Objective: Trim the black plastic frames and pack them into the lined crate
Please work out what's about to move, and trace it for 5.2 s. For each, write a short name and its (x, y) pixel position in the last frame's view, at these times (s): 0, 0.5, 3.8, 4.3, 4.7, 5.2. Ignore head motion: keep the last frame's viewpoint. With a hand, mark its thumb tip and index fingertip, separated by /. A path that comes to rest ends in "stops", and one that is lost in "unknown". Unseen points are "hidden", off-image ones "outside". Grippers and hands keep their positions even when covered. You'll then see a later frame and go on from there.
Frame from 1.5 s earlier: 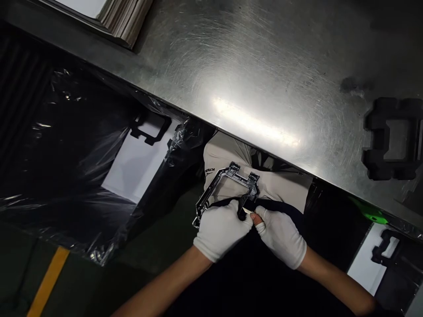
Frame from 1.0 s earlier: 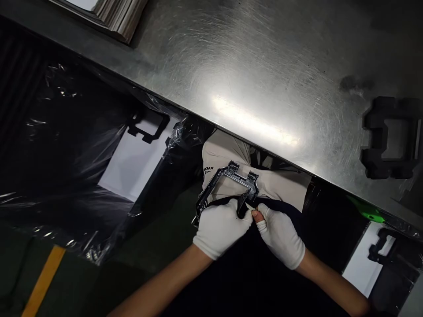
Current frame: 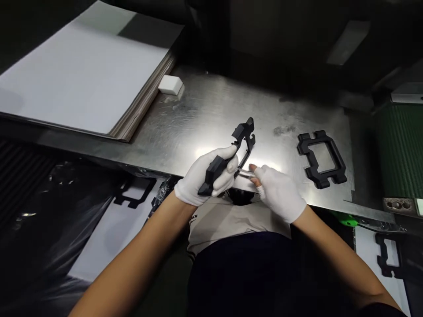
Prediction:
black plastic frame: (230, 158) (230, 163) (129, 260) stops
black plastic frame: (322, 158) (322, 158) (314, 169) (190, 237) (225, 231) (237, 226)
slim utility knife: (248, 174) (255, 164) (245, 173) (267, 158) (267, 200) (233, 240)
left hand: (242, 146)/(232, 171) (250, 148)/(239, 175) (207, 242)/(243, 206) (201, 256)/(210, 239) (236, 245)/(239, 239) (243, 246)/(241, 253)
right hand: (254, 177)/(252, 168) (258, 169)/(258, 167) (306, 198)/(304, 207) (276, 161)/(276, 158) (273, 201)/(277, 212) (236, 244)/(247, 252)

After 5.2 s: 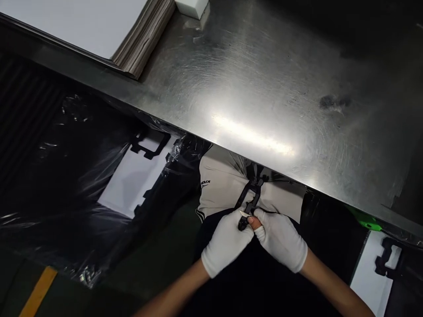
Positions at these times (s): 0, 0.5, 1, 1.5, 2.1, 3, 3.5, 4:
black plastic frame: (250, 201) (249, 200) (246, 198) (251, 200) (237, 198) (237, 198) (237, 198) (247, 156)
slim utility knife: (247, 216) (247, 214) (246, 209) (262, 218) (254, 223) (256, 222) (262, 220) (329, 195)
left hand: (253, 222)/(250, 227) (251, 221)/(246, 227) (250, 219)/(247, 224) (253, 225)/(250, 224) (250, 222)/(241, 229) (252, 219)/(242, 229) (254, 218)/(242, 225) (243, 176)/(226, 190)
right hand: (247, 218)/(255, 226) (247, 216)/(251, 228) (246, 214)/(248, 225) (266, 225)/(271, 244) (256, 229)/(260, 245) (257, 225)/(261, 242) (263, 225)/(266, 242) (323, 197)/(322, 210)

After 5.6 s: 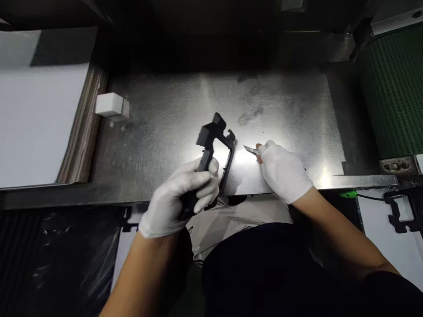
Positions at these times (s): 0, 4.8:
slim utility knife: (254, 151) (262, 139)
left hand: (210, 173)/(215, 177) (147, 137)/(177, 148)
right hand: (263, 156)/(262, 157) (148, 77)/(199, 94)

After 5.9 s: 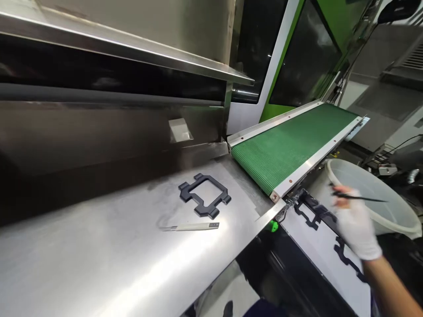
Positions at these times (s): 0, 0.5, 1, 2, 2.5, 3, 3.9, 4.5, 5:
slim utility knife: (192, 227) (192, 227) (192, 234) outside outside outside outside outside outside
right hand: (337, 199)/(329, 187) (274, 234)/(278, 243) (190, 239)/(196, 234) outside outside outside outside outside outside

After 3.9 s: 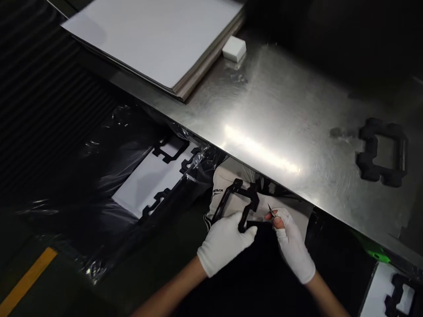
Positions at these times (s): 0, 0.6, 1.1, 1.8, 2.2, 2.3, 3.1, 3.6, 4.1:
slim utility knife: (272, 214) (255, 234) (255, 233) (268, 230) (327, 208) (337, 187) (279, 160) (302, 146) (320, 152)
black plastic frame: (237, 207) (238, 211) (239, 209) (237, 208) (256, 181) (266, 168) (282, 148) (261, 146) (252, 159)
left hand: (254, 224)/(247, 225) (254, 232)/(243, 233) stops
right hand: (273, 218)/(266, 223) (258, 236)/(264, 248) (257, 235)/(262, 247) (269, 230)/(270, 245) (333, 214)/(326, 225) (337, 191)/(333, 197) (296, 164)/(288, 162) (316, 155)/(310, 147) (322, 163)/(283, 161)

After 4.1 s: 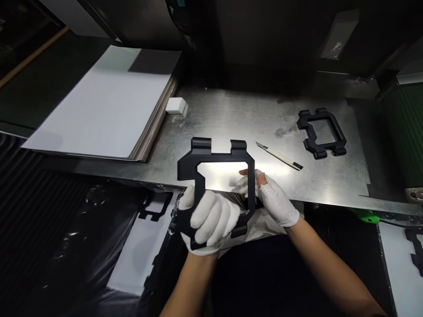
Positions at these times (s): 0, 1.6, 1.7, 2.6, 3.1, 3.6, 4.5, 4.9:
slim utility knife: (280, 156) (280, 156) (280, 156) (280, 156) (280, 156) (272, 153) (257, 241) (256, 242)
black plastic frame: (218, 187) (138, 255) (133, 261) stops
black plastic frame: (321, 133) hidden hidden (318, 132) (224, 201) (218, 229) (252, 226) (252, 228)
left hand: (188, 191)/(206, 218) (160, 251)/(152, 256) (155, 254)/(147, 259) (196, 224)/(205, 223) (223, 238)/(235, 203) (228, 241)/(239, 232) (258, 251)/(259, 250) (260, 248)/(259, 253)

